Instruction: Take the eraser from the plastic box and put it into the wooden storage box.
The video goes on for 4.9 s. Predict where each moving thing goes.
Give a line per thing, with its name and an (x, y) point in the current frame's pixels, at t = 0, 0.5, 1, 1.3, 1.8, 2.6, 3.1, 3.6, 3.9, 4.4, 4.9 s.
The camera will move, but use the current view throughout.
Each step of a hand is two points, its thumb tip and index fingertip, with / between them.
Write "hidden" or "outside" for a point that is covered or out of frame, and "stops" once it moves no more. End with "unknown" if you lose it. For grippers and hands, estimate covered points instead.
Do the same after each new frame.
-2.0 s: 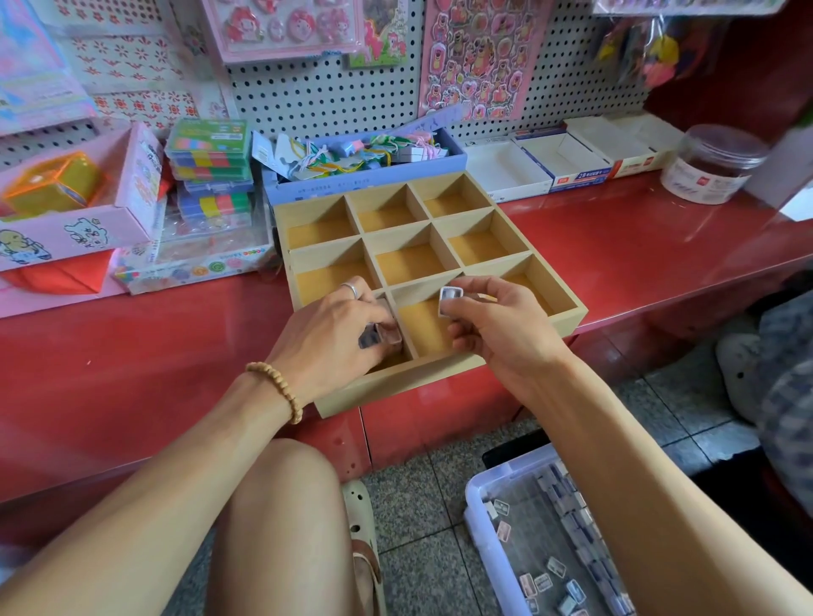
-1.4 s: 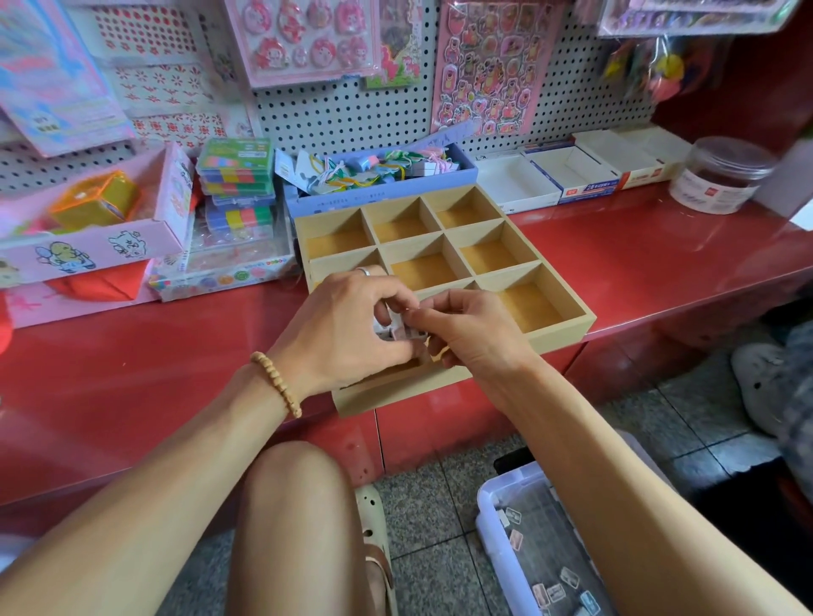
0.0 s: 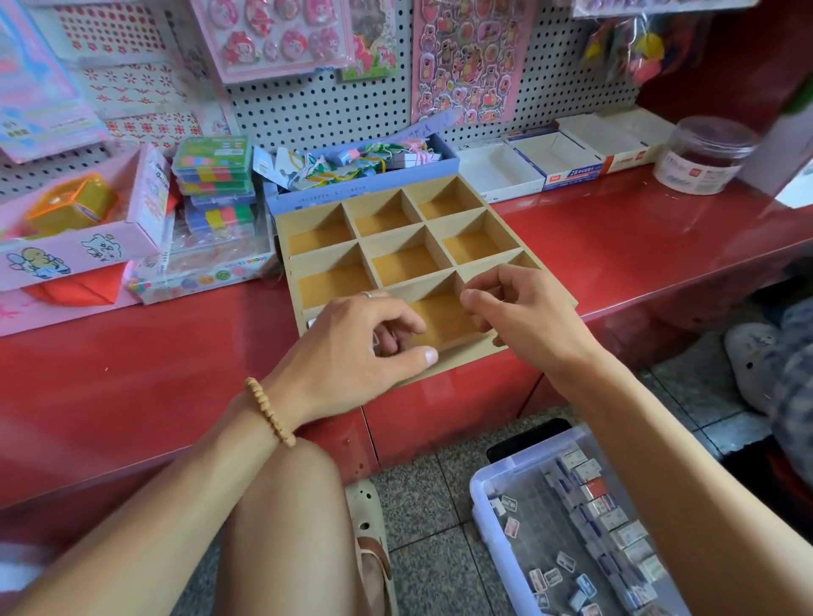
handful of small erasers: (506, 513) (506, 513) (506, 513) (506, 513) (501, 535) (517, 539) (569, 553) (631, 480) (617, 422) (560, 382) (507, 353)
small white eraser: hidden hidden hidden hidden hidden hidden (575, 570) (663, 514) (656, 415) (376, 346) (336, 341)
left hand: (434, 352)/(424, 338) (542, 503)/(537, 503) (581, 604)/(584, 595) (547, 584)/(542, 576) (541, 597)/(531, 569) (545, 595)/(510, 536) (550, 580)/(539, 553) (666, 534)/(665, 484) (655, 432)/(675, 383) (407, 361)/(379, 330) (372, 356)/(342, 324)
right hand: (467, 291)/(463, 299) (561, 376)/(559, 383) (597, 517)/(593, 515) (523, 547)/(523, 518) (504, 560)/(494, 527) (516, 550)/(517, 536) (559, 525)/(559, 535) (620, 445)/(618, 459) (630, 370)/(576, 372) (552, 343)/(539, 350) (486, 313)/(476, 323)

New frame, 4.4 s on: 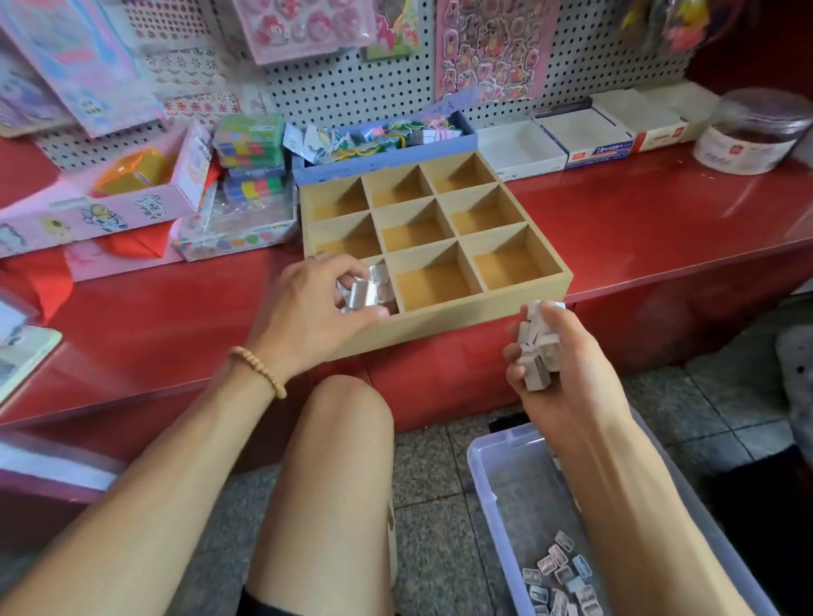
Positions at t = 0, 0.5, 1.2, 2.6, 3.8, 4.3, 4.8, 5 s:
handful of small erasers: (539, 345) (485, 314) (453, 306) (398, 295) (429, 288) (423, 277) (422, 265) (424, 260)
small white eraser: (360, 295) (339, 295) (344, 297) (348, 304) stops
small white eraser: hidden hidden hidden (358, 256) (329, 301) (333, 312) stops
small white eraser: hidden hidden hidden hidden hidden hidden (406, 244) (386, 235)
left hand: (392, 313)/(370, 285) (368, 312)/(345, 283) (357, 307)/(360, 291) (361, 279)/(364, 250) (346, 310)/(339, 291) (396, 265)/(402, 243) (393, 244)/(397, 233) (377, 229)/(374, 212)
right hand: (531, 306)/(517, 312) (465, 273)/(457, 283) (430, 267)/(422, 279) (357, 253)/(358, 267) (403, 245)/(394, 262) (403, 235)/(388, 257) (407, 228)/(390, 240) (407, 225)/(396, 237)

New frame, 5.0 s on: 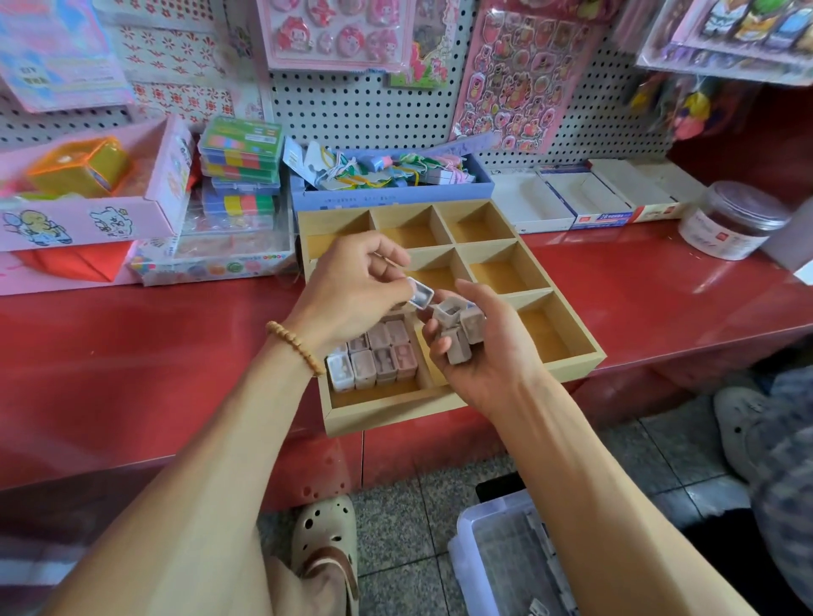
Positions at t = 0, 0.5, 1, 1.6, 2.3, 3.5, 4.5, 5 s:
handful of small erasers: (459, 328) (445, 330) (482, 335) (478, 344) (454, 324) (480, 348) (472, 348) (469, 357)
small white eraser: (419, 295) (411, 275) (390, 316) (398, 324) stops
small white eraser: hidden hidden hidden (458, 323) (410, 302) (377, 326) stops
small blue eraser: hidden hidden hidden hidden hidden hidden (446, 319) (420, 313)
left hand: (409, 286)/(409, 267) (422, 288)/(418, 264) (399, 334)/(405, 306) (414, 329)/(411, 292) (428, 337)/(418, 297) (399, 339)/(387, 311) (405, 337)/(396, 299) (422, 332)/(432, 292)
right hand: (446, 288)/(432, 299) (415, 299)/(414, 292) (453, 302)/(457, 301) (447, 305)/(445, 309) (413, 298)/(418, 304) (451, 303)/(442, 309) (438, 308)/(443, 313) (426, 315)/(436, 319)

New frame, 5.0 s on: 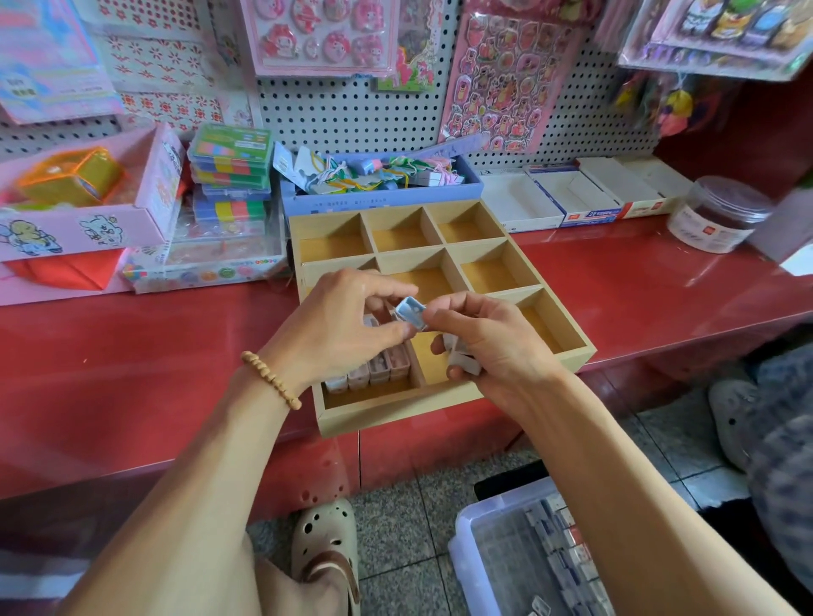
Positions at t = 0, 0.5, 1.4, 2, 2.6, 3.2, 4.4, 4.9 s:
handful of small erasers: (460, 354) (463, 331) (437, 322) (440, 320) (441, 323) (402, 336) hidden hidden
small blue eraser: (410, 312) (345, 331) stops
small white eraser: hidden hidden (392, 329) (313, 311) (327, 337) hidden hidden hidden
small white eraser: hidden hidden hidden hidden hidden (379, 327) (320, 336) (337, 350)
small pale pink eraser: hidden hidden hidden hidden hidden hidden (411, 339) (397, 350)
left hand: (413, 331)/(422, 291) (347, 349)/(356, 324) (447, 346)/(426, 319) (314, 331)/(327, 308) (336, 350)/(336, 326) (395, 347)/(402, 322) (332, 350)/(333, 333) (344, 371)/(347, 351)
right hand: (417, 314)/(427, 318) (454, 288)/(446, 307) (418, 311)/(407, 292) (427, 308)/(419, 299) (429, 305)/(423, 305) (384, 318)/(380, 316) (403, 349)/(403, 320) (401, 353)/(386, 323)

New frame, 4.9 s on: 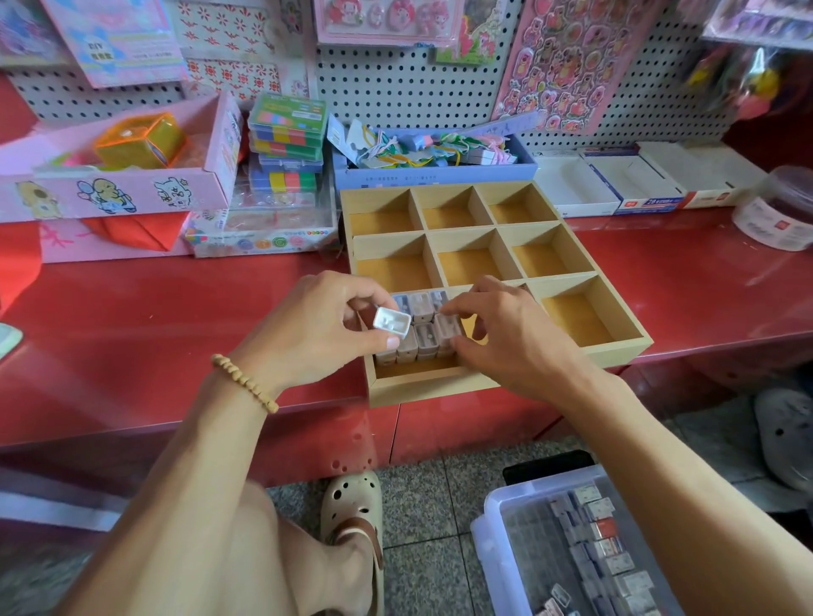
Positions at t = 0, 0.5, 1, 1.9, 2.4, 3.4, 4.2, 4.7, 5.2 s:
small white eraser: (391, 321) (423, 307) (424, 313) (400, 340) hidden hidden hidden hidden hidden
small pale pink eraser: (447, 326) (436, 306) (437, 310) (435, 329) (441, 330) hidden hidden hidden hidden
handful of small erasers: hidden hidden hidden hidden hidden outside outside outside (552, 615)
left hand: (398, 342)/(401, 323) (419, 320)/(434, 297) (426, 321)/(435, 297) (395, 356)/(384, 340) (450, 416)/(435, 398) outside outside/(535, 612) outside/(529, 598) outside/(523, 598)
right hand: (451, 330)/(437, 300) (431, 324)/(427, 289) (431, 324)/(430, 299) (424, 335)/(423, 305) (445, 344)/(456, 310) (629, 615)/(627, 597) outside/(536, 595) outside/(518, 609) (527, 611)/(534, 588)

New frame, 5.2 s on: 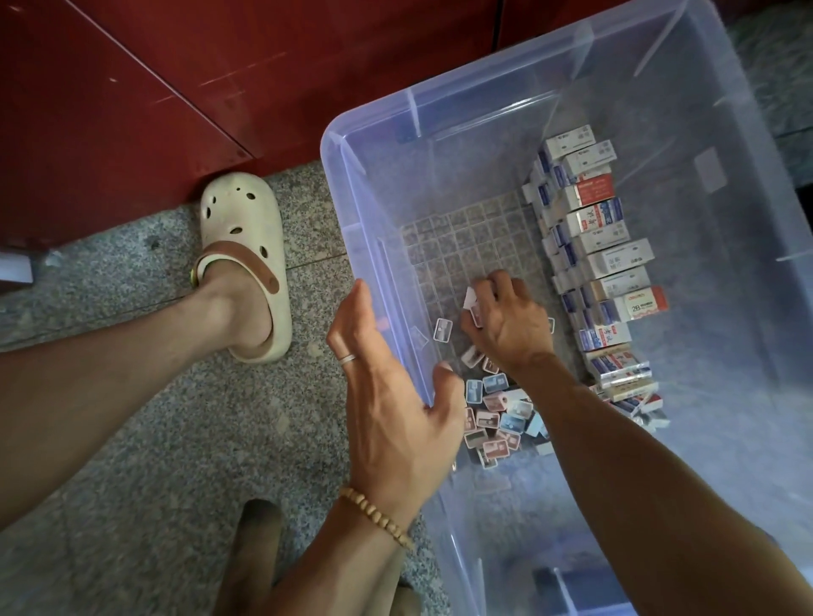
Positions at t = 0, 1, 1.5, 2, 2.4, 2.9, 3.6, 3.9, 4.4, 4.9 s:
left hand: (441, 363)/(368, 273) (450, 225)/(420, 108) unknown
right hand: (467, 315)/(483, 293) outside/(401, 76) unknown

